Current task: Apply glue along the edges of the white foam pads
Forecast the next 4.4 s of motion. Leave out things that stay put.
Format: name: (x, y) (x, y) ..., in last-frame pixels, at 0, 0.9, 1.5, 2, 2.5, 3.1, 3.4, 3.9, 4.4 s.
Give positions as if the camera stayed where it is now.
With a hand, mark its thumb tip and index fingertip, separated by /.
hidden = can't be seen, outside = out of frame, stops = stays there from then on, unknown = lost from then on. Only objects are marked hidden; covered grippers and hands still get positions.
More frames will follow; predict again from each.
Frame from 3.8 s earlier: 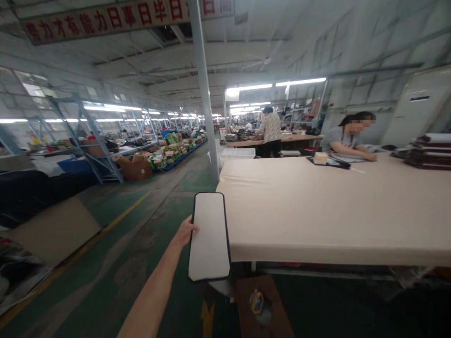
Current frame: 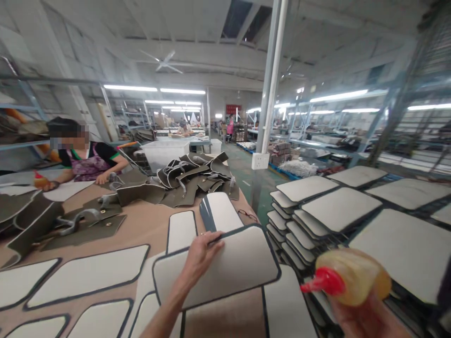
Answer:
glue bottle with red nozzle: hidden (352, 285) (346, 287) (342, 305) (341, 314) (320, 326) (316, 316) (323, 324) (326, 322)
white foam pad with dark border: (220, 267) outside hidden hidden hidden hidden hidden hidden hidden
left hand: (223, 243)/(225, 237) outside outside outside outside unknown

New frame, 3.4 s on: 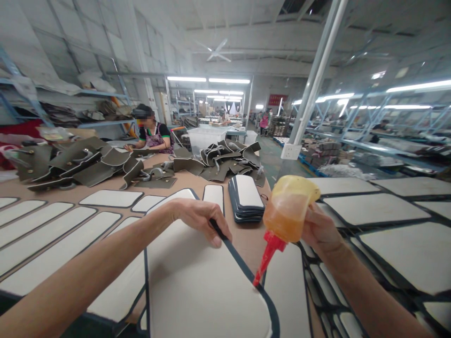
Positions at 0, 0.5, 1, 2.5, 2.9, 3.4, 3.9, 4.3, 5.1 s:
glue bottle with red nozzle: (288, 210) (290, 212) (293, 215) (306, 216) (304, 223) (306, 231) (314, 230) (320, 232) (311, 225)
white foam pad with dark border: (202, 284) (200, 285) (197, 283) (184, 268) (183, 267) (181, 263) (182, 258) (193, 255) (210, 250)
left hand: (223, 250)/(233, 249) (220, 249)/(232, 247) (218, 245)/(229, 243) (199, 230)/(196, 233) (196, 227)/(200, 231) (194, 226)/(200, 228) (194, 221)/(198, 221) (199, 220)/(200, 221) (206, 221)/(204, 225)
right hand: (298, 207)/(285, 190) (298, 209)/(287, 194) (302, 210)/(288, 192) (311, 217)/(314, 201) (309, 224)/(309, 209) (310, 234)/(313, 215) (316, 232)/(319, 211) (323, 233)/(331, 219) (316, 226)/(320, 223)

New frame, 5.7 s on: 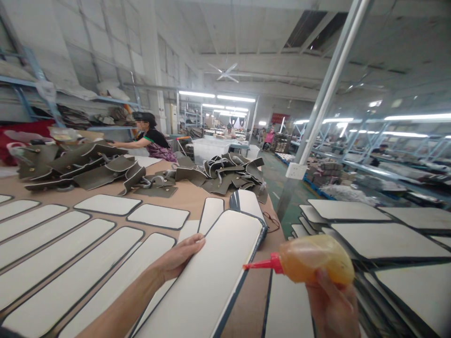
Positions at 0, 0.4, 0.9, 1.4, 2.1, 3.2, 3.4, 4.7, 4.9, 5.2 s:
glue bottle with red nozzle: (312, 260) (309, 262) (308, 268) (305, 273) (304, 280) (293, 277) (291, 257) (273, 278) (303, 290) (330, 238)
white foam pad with dark border: (208, 277) (206, 282) (203, 281) (205, 275) (205, 260) (207, 226) (201, 215) (230, 244) (216, 249) (199, 268)
left hand: (207, 241)/(202, 247) (210, 237)/(203, 244) (211, 231)/(205, 237) (210, 224)/(205, 228) (204, 218)/(202, 222) (184, 213)/(186, 211) (179, 215)/(181, 210) (244, 221)/(242, 223) (229, 222)/(233, 219) (215, 236)/(222, 238)
right hand: (318, 262)/(319, 253) (315, 264)/(315, 256) (313, 270)/(312, 254) (309, 277)/(308, 252) (307, 286)/(309, 258) (301, 275)/(303, 261) (303, 265)/(296, 254) (289, 283)/(275, 273) (318, 287)/(303, 275) (339, 237)/(337, 223)

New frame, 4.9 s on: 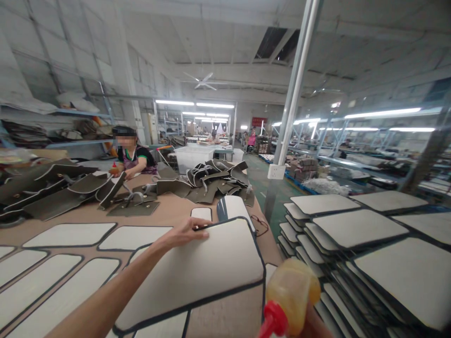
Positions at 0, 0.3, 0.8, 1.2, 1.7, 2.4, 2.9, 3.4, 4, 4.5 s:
glue bottle with red nozzle: (290, 296) (308, 237) (301, 240) (307, 248) (312, 258) (317, 265) (318, 266) (311, 263) (298, 258) (290, 262)
white foam pad with dark border: (199, 269) (178, 298) (167, 310) (165, 317) (159, 318) (163, 305) (168, 293) (182, 286) (188, 284) (191, 288)
left hand: (211, 236)/(216, 231) (195, 256)/(204, 256) (188, 261)/(202, 264) (186, 265)/(198, 270) (184, 265)/(200, 265) (182, 258)/(198, 252) (182, 250)/(194, 242) (188, 249)/(196, 239) (192, 246)/(194, 238) (194, 244)/(194, 238)
right hand: (304, 290)/(289, 279) (315, 236)/(313, 221) (304, 240)/(307, 220) (311, 250)/(311, 227) (310, 258)/(306, 241) (310, 268)/(310, 244) (318, 272)/(325, 251) (310, 267)/(324, 252) (296, 260)/(309, 247) (286, 267)/(300, 246)

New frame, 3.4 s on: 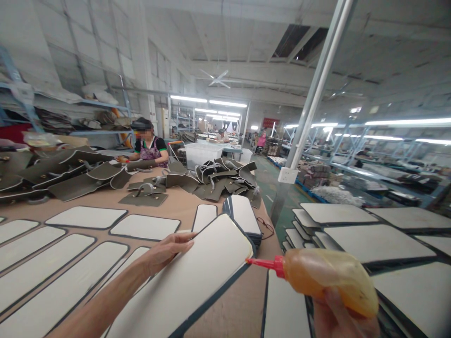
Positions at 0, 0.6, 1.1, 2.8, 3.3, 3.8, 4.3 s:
glue bottle with red nozzle: (326, 277) (312, 270) (303, 272) hidden (279, 299) (269, 280) (270, 290)
white foam pad with dark border: (189, 280) (194, 279) (197, 283) (200, 263) (198, 259) (198, 258) (193, 262)
left hand: (197, 244)/(204, 235) (201, 241)/(202, 234) (202, 240)/(202, 234) (204, 222)/(203, 220) (199, 219)/(197, 218) (200, 220)/(200, 218) (195, 217)/(193, 215)
right hand: (326, 281)/(343, 267) (310, 271)/(324, 259) (299, 277)/(314, 256) unknown

